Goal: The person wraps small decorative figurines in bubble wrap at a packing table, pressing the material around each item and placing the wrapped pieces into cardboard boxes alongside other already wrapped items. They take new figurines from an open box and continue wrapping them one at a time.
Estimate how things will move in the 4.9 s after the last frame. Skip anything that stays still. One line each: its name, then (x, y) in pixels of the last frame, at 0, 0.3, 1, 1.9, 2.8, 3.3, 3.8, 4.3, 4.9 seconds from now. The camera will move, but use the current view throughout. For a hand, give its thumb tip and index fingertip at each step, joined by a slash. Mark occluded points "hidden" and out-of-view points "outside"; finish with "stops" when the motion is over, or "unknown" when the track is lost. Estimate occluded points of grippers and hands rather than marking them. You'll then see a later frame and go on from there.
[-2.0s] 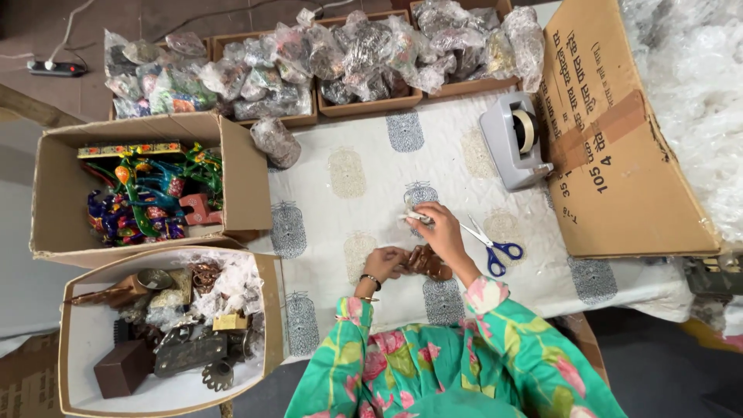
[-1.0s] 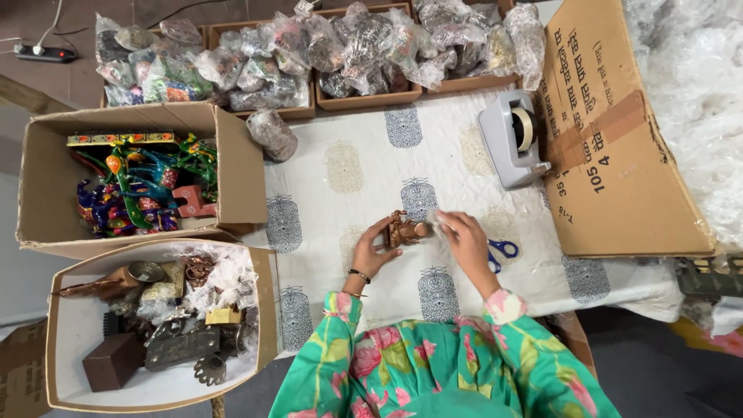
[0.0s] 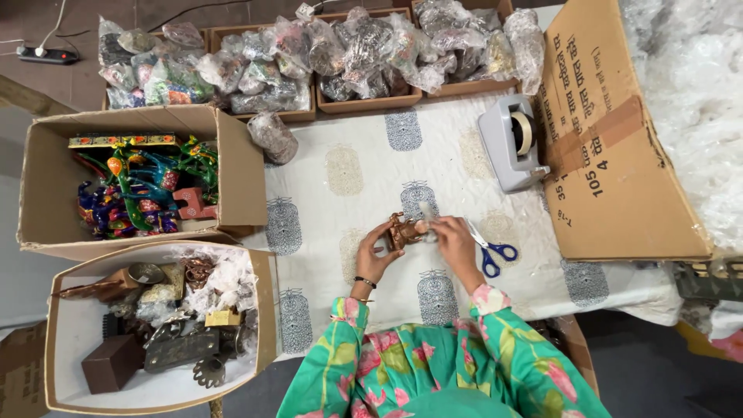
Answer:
small grey-white rag: (428, 218) (404, 236) (409, 237) (411, 231) (421, 217) (416, 215) (423, 218) (443, 208) (356, 242)
left hand: (403, 254)/(390, 222) (398, 255)/(390, 221) (402, 255)/(387, 221) (402, 237)/(384, 235) (396, 238)/(400, 247) outside/(483, 416) outside (262, 357)/(248, 351) (272, 382)/(268, 353)
right hand: (436, 232)/(427, 224) (407, 244)/(406, 236) (414, 247)/(413, 243) (424, 239)/(411, 224) (434, 230)/(429, 221) (426, 226)/(425, 214) (430, 227)/(428, 216) (439, 216)/(440, 203) (306, 264)/(297, 255)

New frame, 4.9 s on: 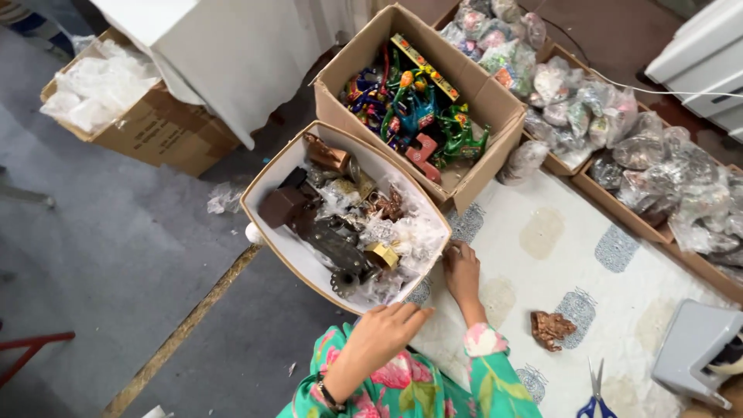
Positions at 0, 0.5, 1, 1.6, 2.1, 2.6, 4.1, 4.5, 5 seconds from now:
small grey-white rag: (490, 262) (418, 213) stops
left hand: (408, 329)/(428, 309) (419, 307)/(428, 298) (488, 338)/(497, 332) outside outside outside outside outside (731, 345)/outside
right hand: (447, 258)/(447, 246) (547, 332)/(556, 316) outside outside outside outside outside outside outside

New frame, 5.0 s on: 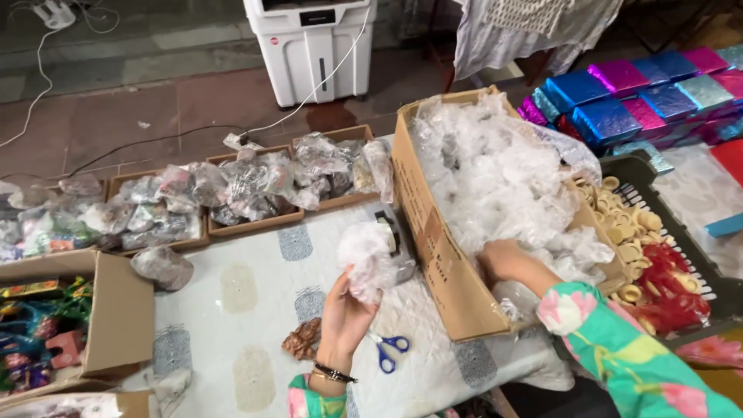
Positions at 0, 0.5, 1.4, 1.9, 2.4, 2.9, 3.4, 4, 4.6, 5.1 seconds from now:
piece of bubble wrap: (369, 258) (231, 327) (295, 327) (297, 345) (281, 338) (187, 370) (202, 330) (242, 333) (304, 343) (291, 348)
left hand: (351, 270)/(360, 260) (228, 347)/(237, 330) (290, 336)/(291, 320) (310, 368)/(282, 331) (219, 394)/(179, 370) (169, 371)/(156, 358) (158, 366)/(141, 351) (204, 350)/(164, 329) (261, 340)/(263, 332) (262, 340)/(246, 334)
right hand: (490, 273)/(488, 264) (498, 275)/(491, 269) (488, 251)/(474, 243) (301, 354)/(300, 314) (295, 328)/(288, 312) (200, 364)/(202, 333) (247, 325)/(253, 306) (290, 314)/(296, 308) (344, 307)/(340, 294) (323, 312)/(331, 290)

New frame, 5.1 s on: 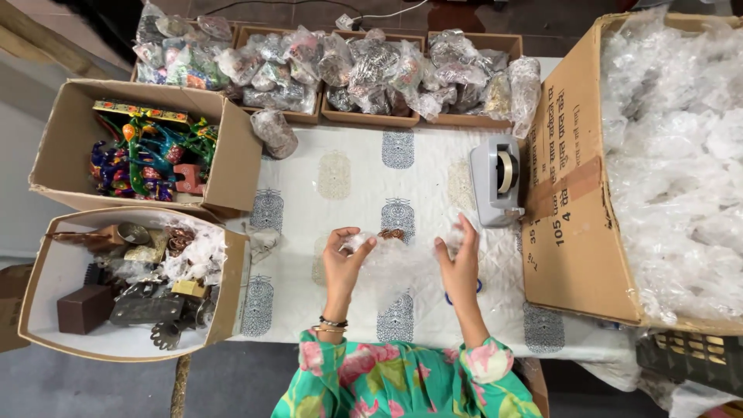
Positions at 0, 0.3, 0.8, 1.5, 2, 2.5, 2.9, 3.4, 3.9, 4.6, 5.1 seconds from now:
piece of bubble wrap: (397, 260) (382, 247) (389, 259) (392, 260) (391, 260) (404, 267) (392, 269) (395, 268) (393, 272) (417, 266) (408, 267)
left hand: (372, 242)/(357, 232) (372, 230)/(369, 224) (379, 247)/(372, 218) (374, 250)/(372, 241) (358, 243)/(363, 236) (383, 262)/(379, 235) (371, 239)/(368, 235) (376, 246)/(372, 243) (348, 240)/(360, 244) (332, 238)/(326, 224) (229, 265)/(220, 258)
right hand: (437, 239)/(452, 220) (379, 279)/(399, 241) (417, 253)/(408, 243) (404, 260)/(411, 240) (421, 251)/(429, 247) (428, 240)/(433, 234) (411, 254)/(412, 241) (417, 244)/(413, 236) (416, 241)/(416, 235) (443, 237)/(440, 231) (432, 237)/(430, 230)

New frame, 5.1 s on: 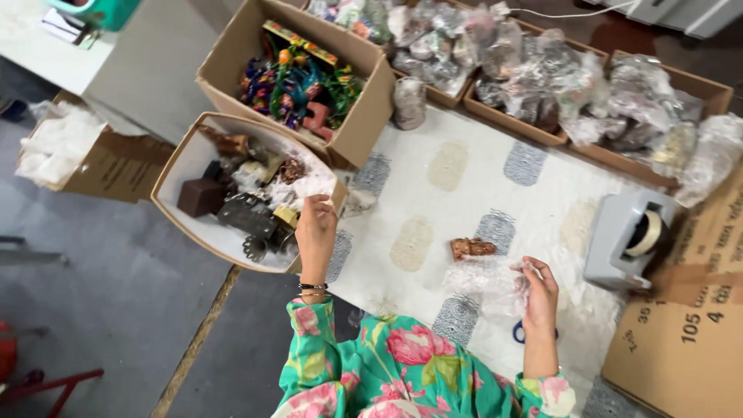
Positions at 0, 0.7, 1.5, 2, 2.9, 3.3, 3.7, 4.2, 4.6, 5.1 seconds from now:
piece of bubble wrap: (485, 284) (484, 285) (488, 279) (482, 278) (499, 279) (484, 256) (485, 282) (468, 286) (496, 283) (476, 281)
left hand: (332, 210)/(327, 201) (315, 219)/(300, 217) (490, 277)/(489, 258) (453, 250)/(460, 245) (480, 293)/(481, 268) (478, 280)/(488, 266) (478, 273)/(482, 251) (485, 264)/(480, 257) (487, 279)/(489, 256) (470, 238)/(464, 229)
right hand: (525, 267)/(525, 259) (523, 266)/(523, 259) (500, 287)/(507, 259) (526, 286)/(526, 272) (549, 273)/(550, 261) (525, 277)/(517, 259) (482, 293)/(513, 253) (517, 276)/(522, 253) (514, 278)/(520, 263) (496, 284)/(513, 264)

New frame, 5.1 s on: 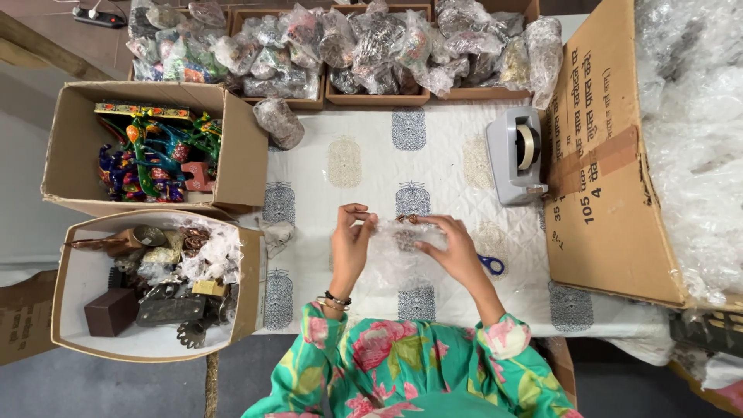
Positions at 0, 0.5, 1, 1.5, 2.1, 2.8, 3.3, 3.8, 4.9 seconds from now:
piece of bubble wrap: (398, 252) (408, 254) (424, 247) (427, 251) (402, 236) (405, 246) (404, 245) (412, 237) (387, 248)
left hand: (374, 218)/(366, 211) (401, 237)/(396, 223) (400, 249)/(388, 220) (384, 243)/(380, 243) (402, 246)/(392, 223) (387, 232)/(384, 231) (396, 231)/(390, 230) (403, 237)/(393, 229) (371, 225)/(371, 225)
right hand: (416, 245)/(421, 220) (423, 232)/(424, 227) (453, 215)/(453, 212) (468, 212)/(468, 209) (402, 253)/(408, 227) (419, 232)/(416, 223) (421, 233)/(421, 223) (438, 221)/(438, 216) (406, 266)/(408, 248)

